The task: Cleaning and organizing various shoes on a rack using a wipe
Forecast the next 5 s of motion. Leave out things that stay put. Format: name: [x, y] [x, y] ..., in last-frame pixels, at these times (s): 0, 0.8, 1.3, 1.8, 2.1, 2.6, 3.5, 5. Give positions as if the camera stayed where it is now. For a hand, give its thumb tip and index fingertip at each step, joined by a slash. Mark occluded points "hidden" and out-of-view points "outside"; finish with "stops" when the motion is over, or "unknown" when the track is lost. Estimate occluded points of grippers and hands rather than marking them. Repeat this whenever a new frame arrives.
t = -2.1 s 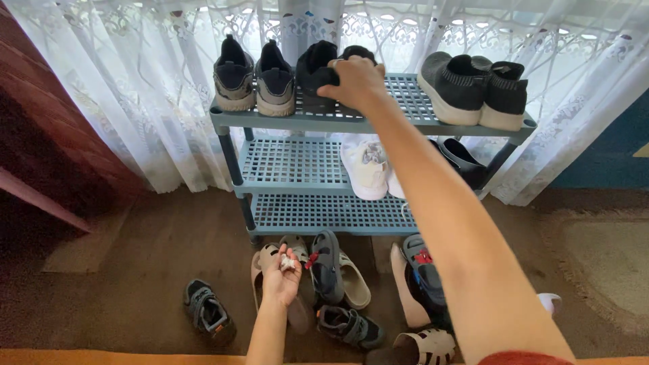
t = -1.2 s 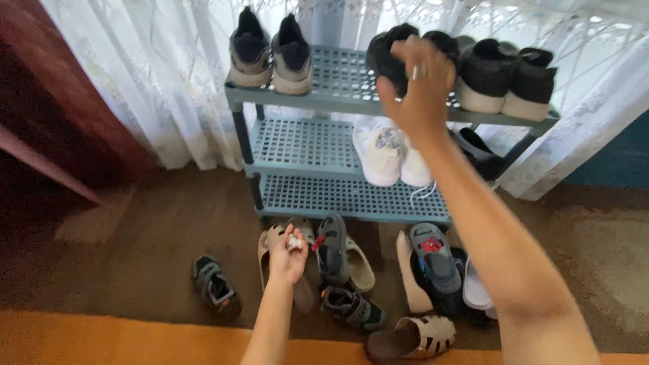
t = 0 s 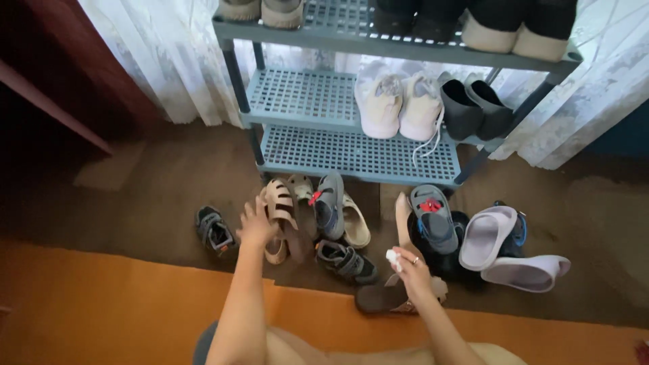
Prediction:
crumpled white wipe: [393, 260] [389, 250] [387, 256] hidden hidden hidden hidden [342, 197]
child's grey and teal strap sneaker: [216, 230] [221, 232] [314, 172] [405, 221] [414, 217] [400, 218] [325, 192] [317, 192]
left hand: [277, 222]/[261, 192] [231, 234]/[205, 232] [298, 207]/[272, 194] [379, 251]/[370, 242] [391, 252]/[386, 241] [369, 236]/[378, 247] [326, 213]/[326, 212] [337, 217]/[336, 191]
right hand: [400, 253]/[396, 246] [393, 253]/[389, 240] [392, 253]/[383, 247] [405, 254]/[385, 247] [409, 249]/[393, 243] [404, 252]/[394, 242] [354, 222]/[346, 222] [352, 201]/[349, 191]

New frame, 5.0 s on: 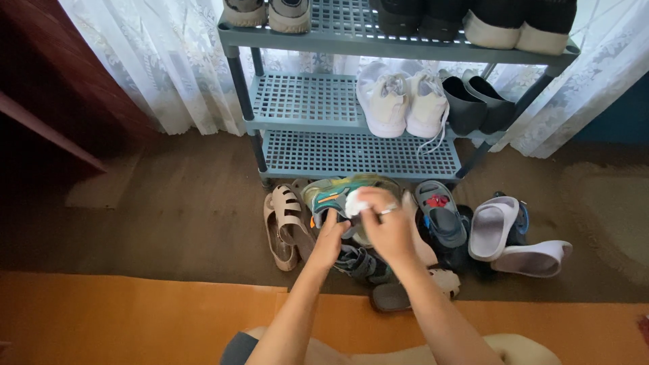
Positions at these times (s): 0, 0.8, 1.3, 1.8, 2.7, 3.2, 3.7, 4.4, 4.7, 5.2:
crumpled white wipe: [355, 203] [332, 195] [386, 198] [340, 185] [385, 180] [395, 176] [372, 194] [340, 202] [316, 197] [336, 198]
child's grey and teal strap sneaker: [340, 200] [334, 185] [332, 187] [328, 193] [329, 198] [325, 192] [318, 183] [307, 188] [305, 183] [299, 187]
left hand: [347, 222]/[343, 196] [309, 213]/[319, 202] [318, 212]/[317, 191] [335, 215]/[323, 192] [343, 216]/[338, 213] [337, 213]/[327, 202] [308, 204]/[307, 191] [296, 201]/[305, 193] [297, 203]/[308, 196] [293, 203]/[300, 192]
right hand: [366, 206]/[363, 196] [341, 213]/[333, 206] [395, 197]/[392, 183] [351, 192]/[344, 183] [390, 184]/[390, 173] [403, 179]/[400, 172] [382, 190]/[380, 185] [348, 203]/[344, 199] [333, 200]/[327, 195] [345, 206]/[343, 203]

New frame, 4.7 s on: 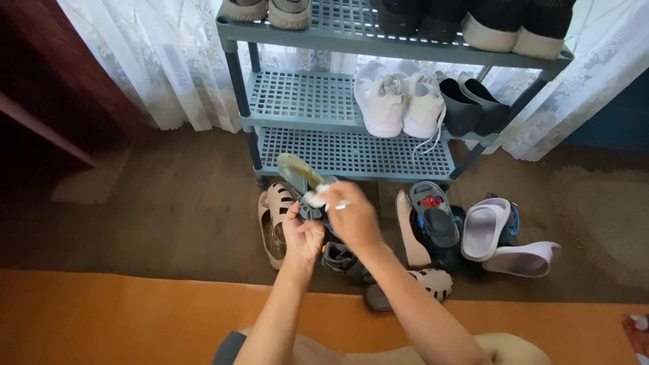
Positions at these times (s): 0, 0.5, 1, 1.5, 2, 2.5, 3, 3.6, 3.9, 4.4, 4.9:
crumpled white wipe: [316, 197] [337, 197] [381, 199] [326, 210] [346, 196] [343, 196] [361, 193] [374, 196] [368, 191] [353, 198] [366, 229]
child's grey and teal strap sneaker: [304, 182] [298, 186] [313, 181] [321, 196] [322, 203] [325, 206] [321, 201] [320, 196] [323, 197] [320, 197] [308, 198]
left hand: [296, 202]/[307, 196] [292, 202]/[299, 191] [309, 206]/[307, 190] [340, 221]/[339, 208] [341, 222]/[342, 212] [347, 220]/[341, 206] [341, 211]/[331, 202] [329, 203]/[323, 213] [329, 205]/[328, 223] [298, 197]/[314, 193] [298, 200]/[320, 195]
right hand: [334, 200]/[328, 195] [345, 206]/[343, 203] [384, 201]/[385, 198] [337, 210]/[336, 210] [355, 197]/[352, 194] [357, 201]/[354, 193] [369, 203]/[362, 199] [382, 203]/[378, 200] [378, 198]/[372, 194] [362, 202]/[362, 195] [366, 214]/[368, 214]

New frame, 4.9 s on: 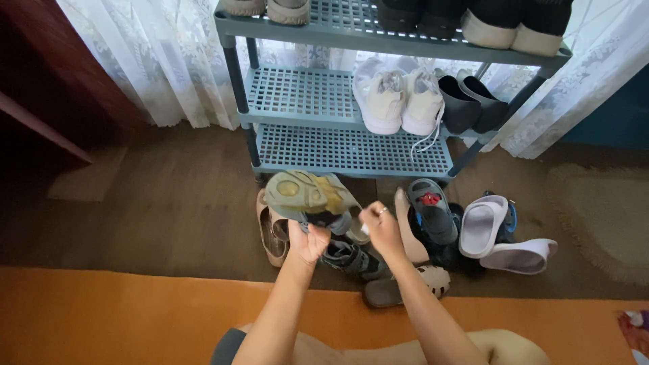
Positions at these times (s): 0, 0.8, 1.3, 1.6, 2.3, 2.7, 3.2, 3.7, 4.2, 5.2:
crumpled white wipe: [365, 228] [372, 244] [370, 249] [374, 249] [383, 255] [387, 230] [361, 218] [337, 202] hidden hidden
child's grey and teal strap sneaker: [307, 198] [368, 193] [370, 193] [380, 194] [389, 205] [367, 191] [352, 185] [385, 195] [329, 173] [343, 171]
left hand: [297, 200]/[319, 194] [343, 214]/[356, 214] [362, 223]/[359, 204] [355, 215]/[360, 203] [370, 225]/[375, 223] [352, 215]/[358, 204] [331, 208]/[340, 205] [361, 227]/[364, 216] [313, 198]/[324, 193] [249, 191]/[264, 167]
right hand: [365, 214]/[367, 214] [385, 222]/[361, 226] [385, 222]/[363, 235] [395, 225]/[362, 221] [408, 229]/[373, 223] [402, 221]/[388, 215] [367, 221]/[370, 211] [350, 205]/[348, 196] [353, 243]/[348, 234] [364, 211]/[367, 204]

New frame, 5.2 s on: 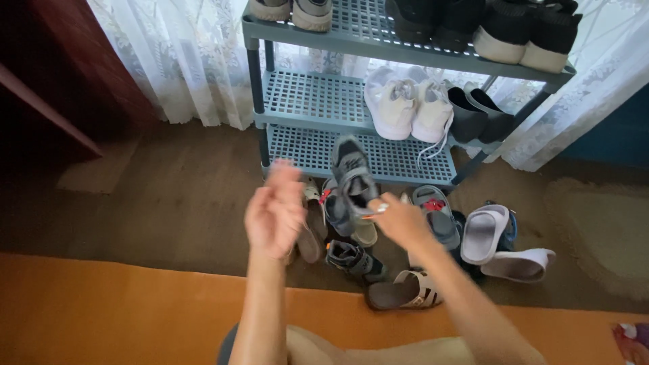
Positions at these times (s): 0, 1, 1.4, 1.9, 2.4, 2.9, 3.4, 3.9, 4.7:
pair of all-black sneakers: [434, 22] [434, 22] [434, 22] [434, 22] [434, 22] [434, 22] [428, 19] [439, 23] [455, 43]
pair of black sneakers with white soles: [527, 35] [527, 35] [527, 35] [518, 42] [528, 46] [527, 42] [542, 50] stops
crumpled white wipe: hidden hidden hidden hidden hidden hidden [442, 46] [467, 43] [465, 163]
child's grey and teal strap sneaker: [355, 176] [362, 15] [354, 26] stops
left hand: [267, 189]/[282, 167] [272, 196]/[276, 187] [272, 200]/[276, 190] [275, 201]/[280, 193] [276, 198]/[282, 193] stops
right hand: [373, 216]/[377, 209] [368, 20]/outside [523, 13]/[536, 5] [505, 56]/[534, 21] [531, 56]/[565, 26] [520, 35]/[547, 7] [423, 30]/outside [449, 26]/[465, 9] [466, 142]/[470, 136]

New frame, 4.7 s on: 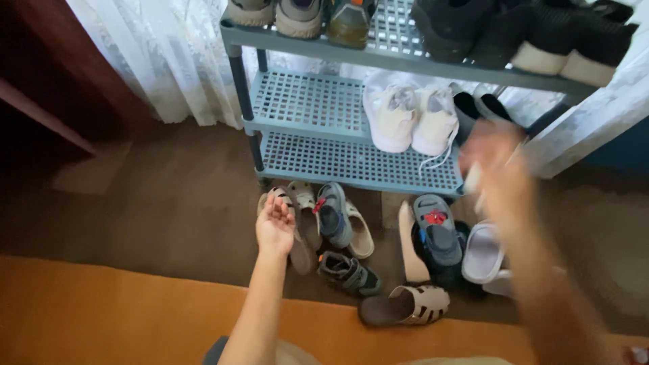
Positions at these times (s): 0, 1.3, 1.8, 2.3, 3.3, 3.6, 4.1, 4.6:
crumpled white wipe: [473, 180] [399, 270] [405, 274] [404, 267] [413, 261] [412, 262] [409, 265] [405, 277]
child's grey and teal strap sneaker: [349, 274] [349, 274] [349, 274] [349, 274] [358, 284] [357, 283] [354, 282] [363, 253]
grey slide sandal with red charm: [334, 215] [334, 223] [315, 202] [331, 202] [398, 249] stops
left hand: [268, 204]/[272, 194] [338, 239]/[332, 224] [301, 215]/[315, 207] [309, 210]/[322, 209] [352, 280]/[337, 277] [350, 281]/[336, 277] [338, 275]/[336, 274] [340, 243]/[333, 242]
right hand: [475, 157]/[480, 149] [402, 280]/[400, 257] [409, 276]/[404, 261] [406, 276]/[405, 258] [421, 264]/[413, 262] [421, 265]/[412, 262] [417, 267]/[409, 263] [412, 272]/[407, 266]

